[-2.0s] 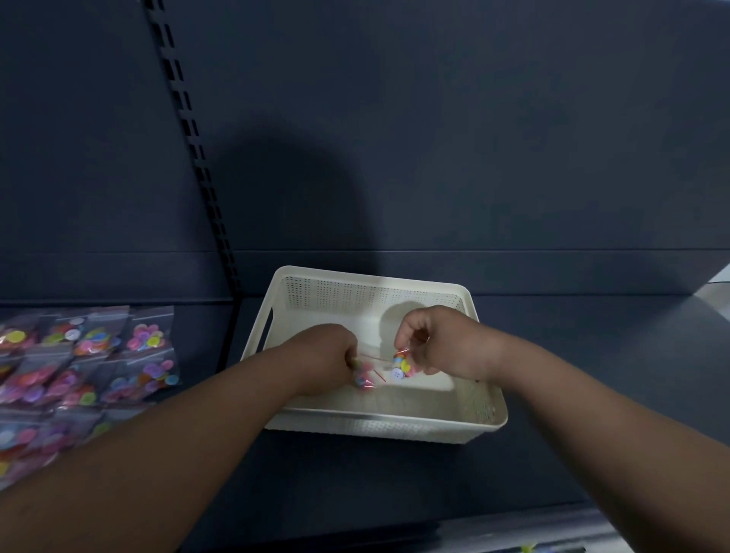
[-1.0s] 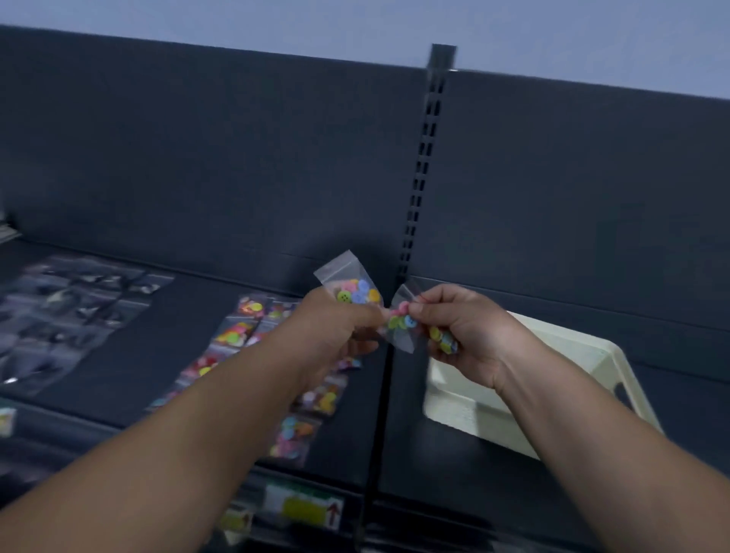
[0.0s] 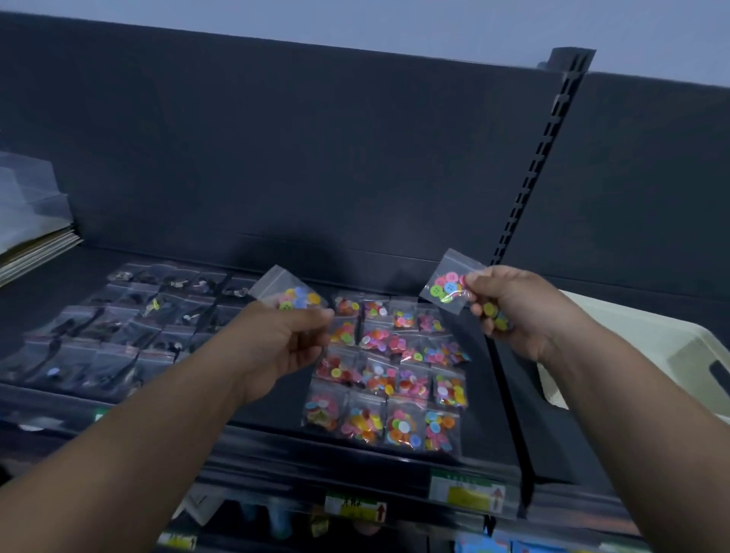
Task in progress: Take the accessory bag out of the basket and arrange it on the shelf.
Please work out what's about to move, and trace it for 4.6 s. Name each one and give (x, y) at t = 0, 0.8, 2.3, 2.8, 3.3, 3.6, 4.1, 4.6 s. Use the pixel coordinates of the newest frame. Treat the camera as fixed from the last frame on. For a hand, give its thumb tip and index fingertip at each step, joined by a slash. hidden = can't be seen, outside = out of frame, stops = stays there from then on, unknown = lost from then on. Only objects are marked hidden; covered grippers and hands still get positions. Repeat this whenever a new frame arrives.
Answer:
small bag of colorful buttons: (290, 296) (313, 306) (384, 355) (381, 356) (445, 310) (435, 313) (433, 323) (433, 323)
small bag of colorful buttons: (449, 284) (409, 300) (441, 433) stops
small bag of colorful buttons: (494, 316) (439, 311) hidden (461, 384) (475, 332) (467, 323) (432, 309) (386, 290)
left hand: (333, 313)/(327, 309) (318, 299)/(314, 304) (379, 343)/(379, 341) (370, 343)/(375, 344) (381, 305)/(382, 308) (361, 296)/(357, 300) (358, 295)/(356, 298) (383, 288)/(372, 290)
right hand: (461, 280)/(469, 284) (419, 292)/(423, 289) (459, 420)/(465, 418) (434, 346)/(437, 360) (455, 310)/(451, 309) (447, 305)/(448, 307) (451, 293)/(447, 301) (380, 268)/(386, 254)

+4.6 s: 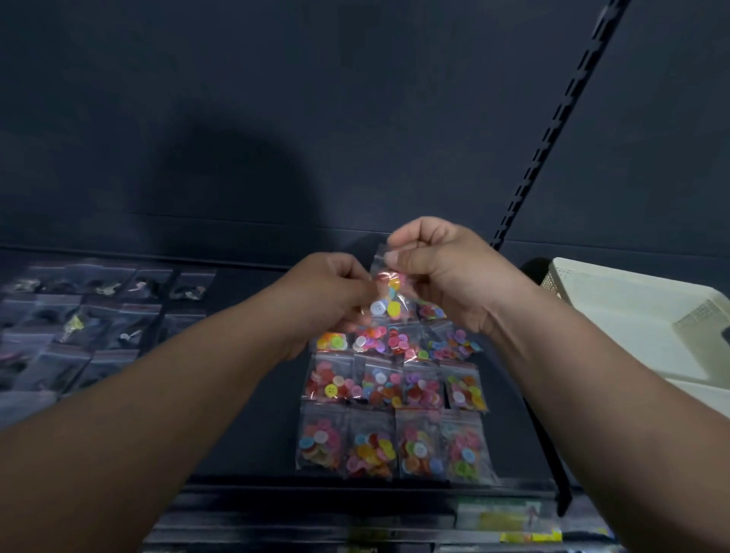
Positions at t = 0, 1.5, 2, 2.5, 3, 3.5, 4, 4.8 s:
small bag of colorful buttons: (391, 291) (374, 287) (376, 249) (304, 283) (367, 282) (377, 298) stops
left hand: (387, 289)/(373, 293) (366, 289)/(357, 300) (368, 259)/(363, 261) (298, 281)/(299, 287) (363, 275)/(361, 272) (366, 290)/(359, 283) (359, 287)/(348, 287) (350, 303)/(340, 299)
right hand: (381, 262)/(389, 244) (371, 297)/(376, 296) (381, 239)/(387, 245) (458, 277)/(454, 276) (457, 280)/(454, 280) (468, 292)/(458, 280) (464, 332)/(467, 320) (446, 341)/(454, 343)

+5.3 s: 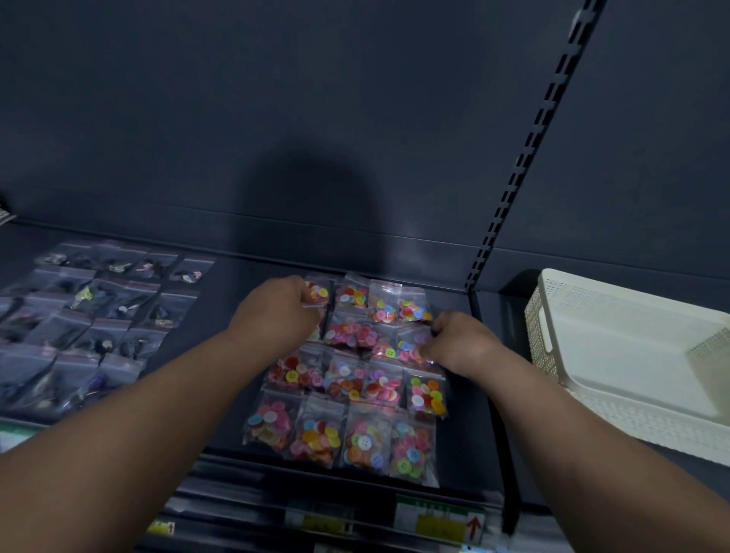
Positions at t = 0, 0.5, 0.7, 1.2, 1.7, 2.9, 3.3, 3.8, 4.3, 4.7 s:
left hand: (318, 306)/(310, 304) (314, 305)/(308, 303) (313, 304)/(306, 301) (313, 300)/(305, 302) (293, 310)/(282, 296) outside (64, 372)/(86, 336) (299, 402)/(297, 366) (604, 374)/(544, 332) (590, 339)/(550, 326)
right hand: (420, 347)/(430, 337) (424, 339)/(450, 347) (428, 332)/(443, 351) (404, 342)/(415, 343) (388, 314)/(395, 315) (87, 384)/(116, 350) (178, 439)/(214, 394) (435, 488)/(454, 432) outside outside

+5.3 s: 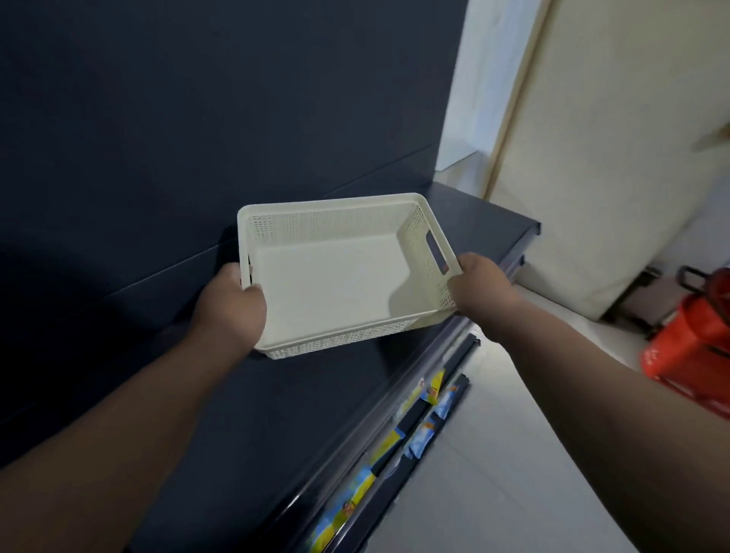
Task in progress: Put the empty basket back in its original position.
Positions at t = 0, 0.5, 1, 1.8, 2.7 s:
white plastic basket: (344, 274) (556, 252) outside outside outside
left hand: (249, 283)/(260, 275) (495, 230)/(505, 229) (691, 219)/(697, 226) outside outside
right hand: (460, 283)/(442, 280) (690, 279)/(670, 275) outside outside outside

